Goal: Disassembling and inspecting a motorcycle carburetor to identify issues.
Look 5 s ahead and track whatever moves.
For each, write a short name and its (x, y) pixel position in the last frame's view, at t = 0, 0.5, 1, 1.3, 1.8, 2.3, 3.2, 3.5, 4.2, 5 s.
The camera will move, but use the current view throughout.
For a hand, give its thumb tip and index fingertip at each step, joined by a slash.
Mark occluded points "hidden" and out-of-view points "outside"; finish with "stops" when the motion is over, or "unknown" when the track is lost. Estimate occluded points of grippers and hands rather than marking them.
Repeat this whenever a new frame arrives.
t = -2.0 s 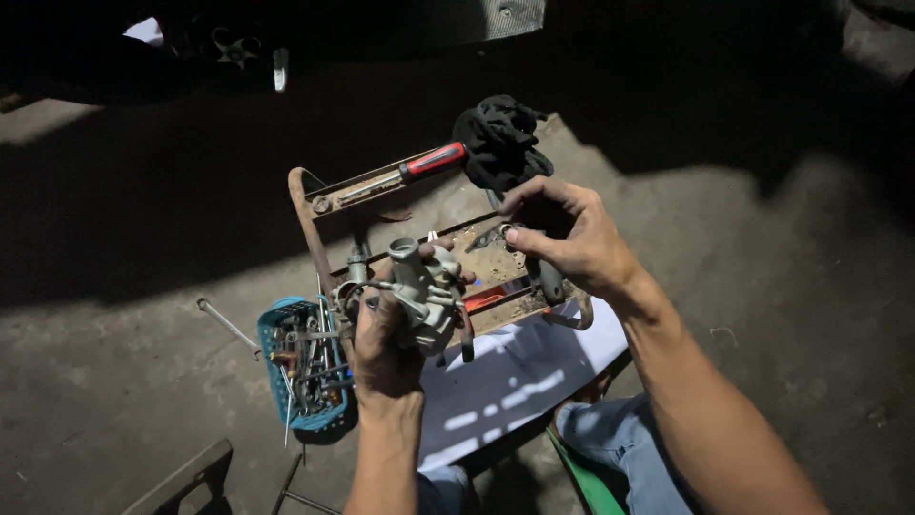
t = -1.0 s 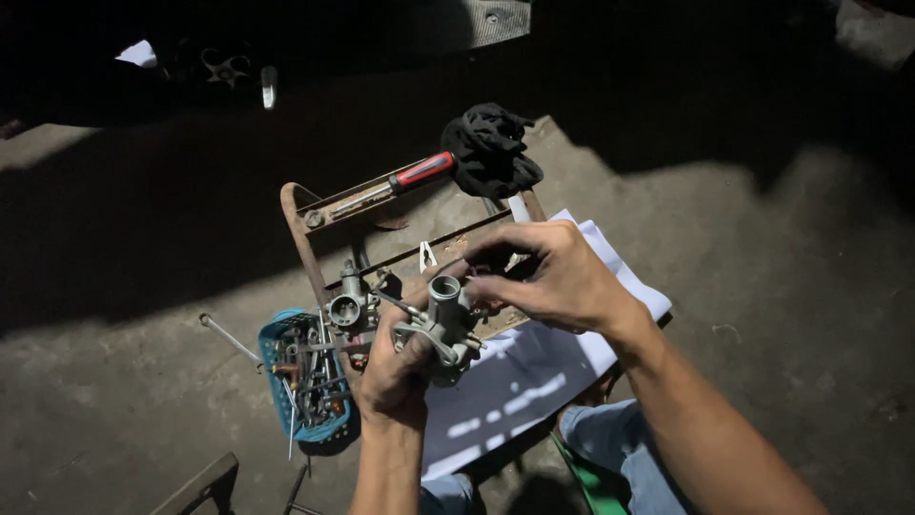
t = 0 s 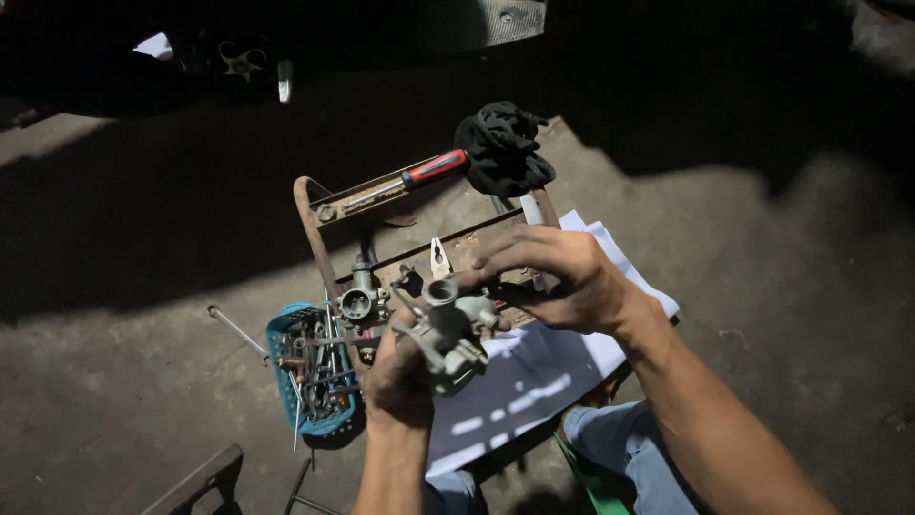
grey metal carburetor body: (450, 338) (440, 330) (437, 288) (449, 278) (453, 263) (367, 257) (437, 243) (434, 238) (456, 245) (445, 249)
small metal choke lever: (492, 249) (504, 242) (486, 256) (494, 254) (492, 255) (612, 163) (497, 230) (508, 208) (529, 201) (496, 245)
left hand: (422, 346)/(471, 274) (423, 320)/(458, 257) (371, 269)/(425, 261) (387, 261)/(393, 238) (400, 286)/(411, 220) (327, 274)/(346, 245) (409, 259)/(417, 213) (449, 262)/(412, 214) (511, 270)/(386, 222) (467, 274)/(421, 224)
right hand: (493, 320)/(482, 278) (520, 251)/(517, 242) (501, 252)/(495, 259) (507, 247)/(504, 253) (492, 255)/(498, 254) (619, 158)/(610, 181) (508, 231)/(509, 228) (526, 207)/(521, 212) (534, 210)/(530, 209) (503, 246)/(505, 242)

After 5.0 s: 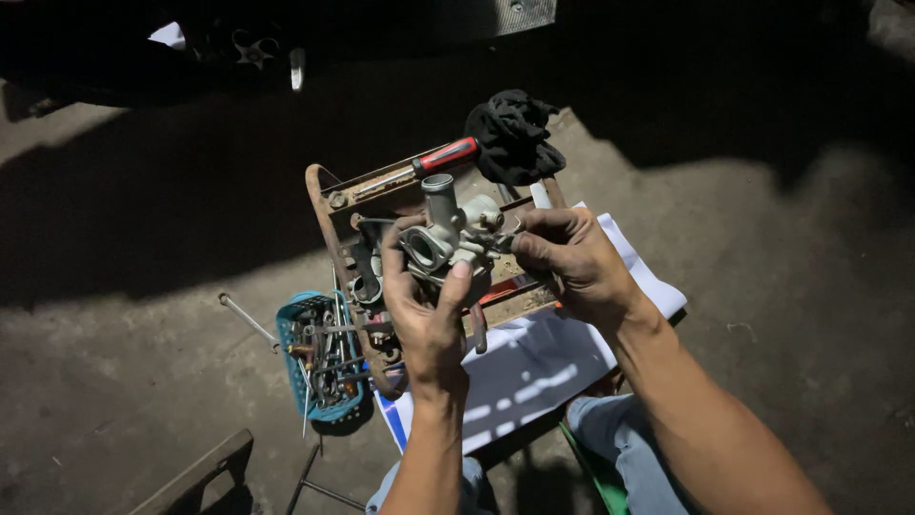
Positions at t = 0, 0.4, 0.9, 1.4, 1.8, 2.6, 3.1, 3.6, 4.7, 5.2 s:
grey metal carburetor body: (449, 243) (449, 245) (455, 251) (455, 255) (455, 260) (458, 252) (458, 250) (453, 249) (437, 261) (439, 261)
small metal choke lever: (500, 240) (486, 254) (487, 263) (477, 275) (473, 283) (472, 262) (479, 248) (495, 243) (460, 290) (460, 292)
left hand: (471, 268)/(425, 218) (508, 291)/(436, 228) (517, 283)/(437, 230) (511, 292)/(433, 230) (503, 297)/(431, 238) (450, 276)/(428, 228) (423, 254)/(427, 218) (415, 254)/(417, 216) (495, 303)/(405, 240) (492, 300)/(412, 243)
right hand: (508, 241)/(509, 237) (486, 253)/(489, 244) (500, 267)/(502, 255) (498, 282)/(498, 265) (497, 288)/(497, 269) (479, 259)/(476, 254) (485, 242)/(488, 243) (505, 236)/(500, 240) (478, 287)/(476, 290) (491, 286)/(485, 277)

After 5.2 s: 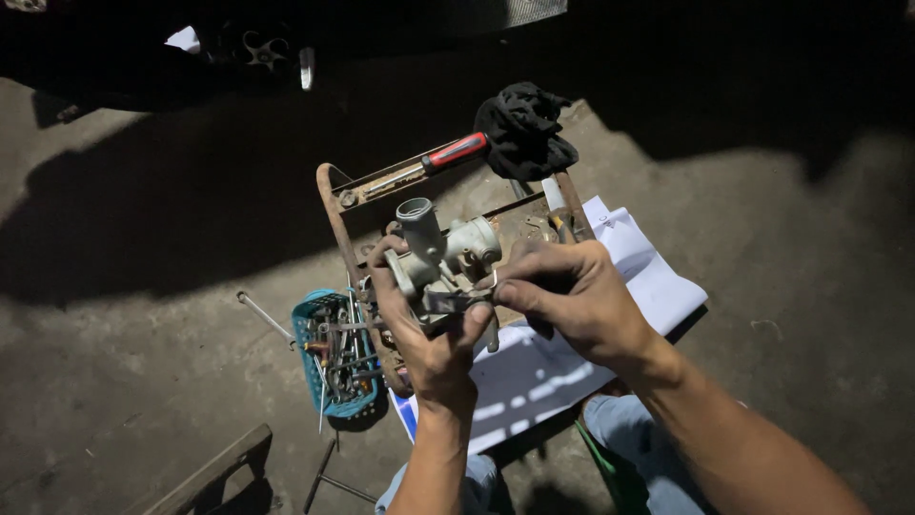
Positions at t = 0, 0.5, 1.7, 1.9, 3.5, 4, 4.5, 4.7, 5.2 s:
small metal choke lever: (463, 298) (462, 282) (457, 290) (457, 290) (444, 293) (447, 294) (457, 284) (465, 285) (465, 274)
left hand: (492, 308)/(414, 249) (491, 299)/(419, 238) (481, 304)/(404, 247) (460, 306)/(382, 257) (433, 306)/(424, 282) (454, 300)/(423, 271) (450, 286)/(427, 256) (431, 301)/(431, 253) (453, 275)/(413, 244)
right hand: (495, 291)/(489, 282) (482, 275)/(470, 273) (473, 290)/(465, 281) (474, 290)/(469, 281) (493, 292)/(472, 292) (486, 297)/(478, 282) (495, 290)/(487, 271) (487, 287)/(486, 279) (482, 278)/(481, 273)

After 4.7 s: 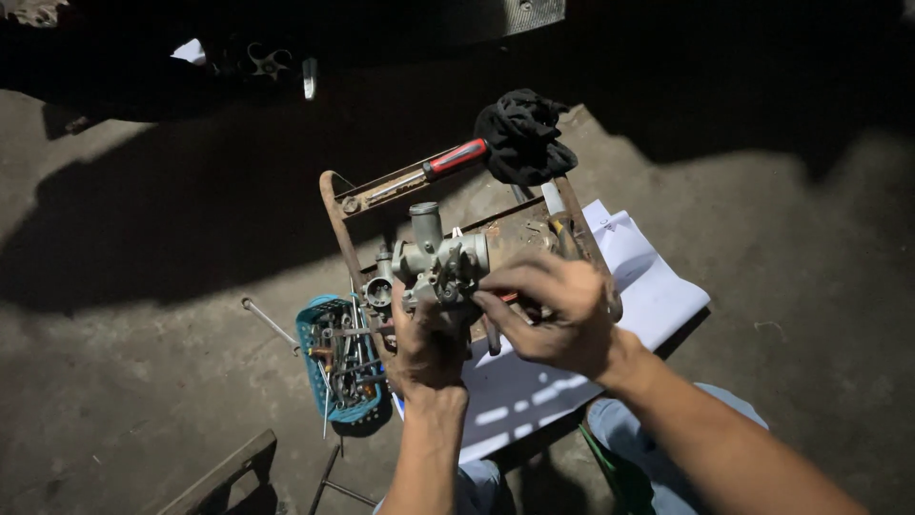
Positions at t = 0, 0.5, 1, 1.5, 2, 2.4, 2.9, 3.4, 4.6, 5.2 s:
small metal choke lever: (460, 286) (460, 276) (457, 285) (453, 286) (460, 289) (464, 294) (454, 319) (458, 302) (443, 310) (448, 308)
left hand: (427, 302)/(428, 256) (450, 276)/(411, 246) (446, 284)/(424, 248) (458, 291)/(421, 230) (466, 304)/(420, 238) (464, 320)/(457, 268) (491, 331)/(440, 268) (487, 323)/(409, 246) (438, 322)/(400, 247) (465, 337)/(398, 252)
right hand: (482, 288)/(481, 280) (477, 279)/(476, 274) (472, 280)/(466, 279) (486, 288)/(465, 285) (477, 293)/(479, 275) (477, 310)/(475, 287) (487, 308)/(472, 310) (492, 312)/(482, 317) (460, 342)/(466, 309) (475, 308)/(465, 306)

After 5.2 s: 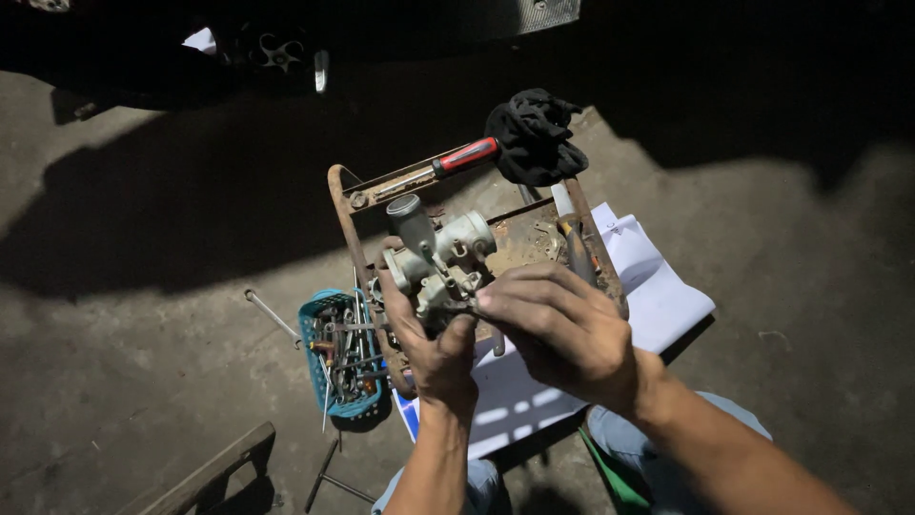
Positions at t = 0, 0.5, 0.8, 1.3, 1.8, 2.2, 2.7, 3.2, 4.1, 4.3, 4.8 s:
grey metal carburetor body: (437, 262) (449, 263) (424, 266) (420, 274) (401, 276) (432, 278) (399, 278) (390, 277) (432, 264) (438, 260) (424, 261)
small metal choke lever: (463, 303) (476, 300) (471, 315) (483, 323) (472, 350) (486, 353) (473, 355) (462, 365) stops
left hand: (478, 333)/(411, 246) (473, 305)/(430, 239) (474, 309)/(402, 249) (486, 299)/(384, 258) (426, 333)/(393, 283) (472, 332)/(398, 246) (439, 328)/(376, 255) (422, 330)/(447, 297) (438, 306)/(461, 293) (437, 296)/(462, 298) (431, 294)/(444, 303)
right hand: (489, 304)/(480, 302) (502, 341)/(490, 337) (510, 347)/(487, 340) (498, 340)/(502, 348) (527, 379)/(519, 357) (527, 384)/(524, 355) (500, 394)/(499, 327) (484, 402)/(496, 329) (474, 361)/(486, 356) (482, 361)/(500, 366) (468, 396)/(490, 352)

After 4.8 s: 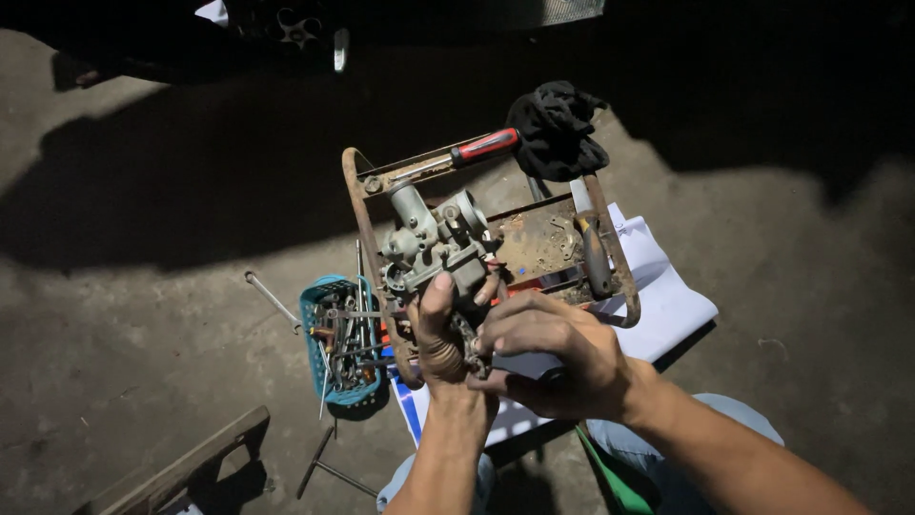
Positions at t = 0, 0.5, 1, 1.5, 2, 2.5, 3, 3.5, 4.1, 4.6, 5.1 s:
grey metal carburetor body: (436, 249) (409, 251) (383, 263) (448, 256) (491, 257) (494, 254) (491, 252) (483, 249) (486, 252) (492, 236) (480, 236)
small metal choke lever: (472, 353) (473, 317) (480, 328) (519, 293) (521, 281) (526, 270) (519, 271) (512, 267) (511, 269) (535, 253) (579, 221)
left hand: (442, 283)/(455, 293) (436, 293)/(414, 255) (426, 291)/(404, 261) (459, 304)/(419, 232) (473, 285)/(455, 232) (481, 268)/(460, 216) (478, 271)/(454, 224) (484, 274)/(451, 230) (511, 290)/(453, 228) (546, 285)/(466, 221) (547, 262)/(459, 216)
right hand: (478, 388)/(506, 344) (489, 350)/(499, 324) (487, 348)/(501, 312) (516, 293)/(541, 266) (533, 284)/(548, 268) (532, 279)/(561, 260) (526, 272)/(548, 259) (519, 268)/(544, 255) (515, 279)/(540, 268) (536, 259)/(571, 247) (578, 227)/(609, 221)

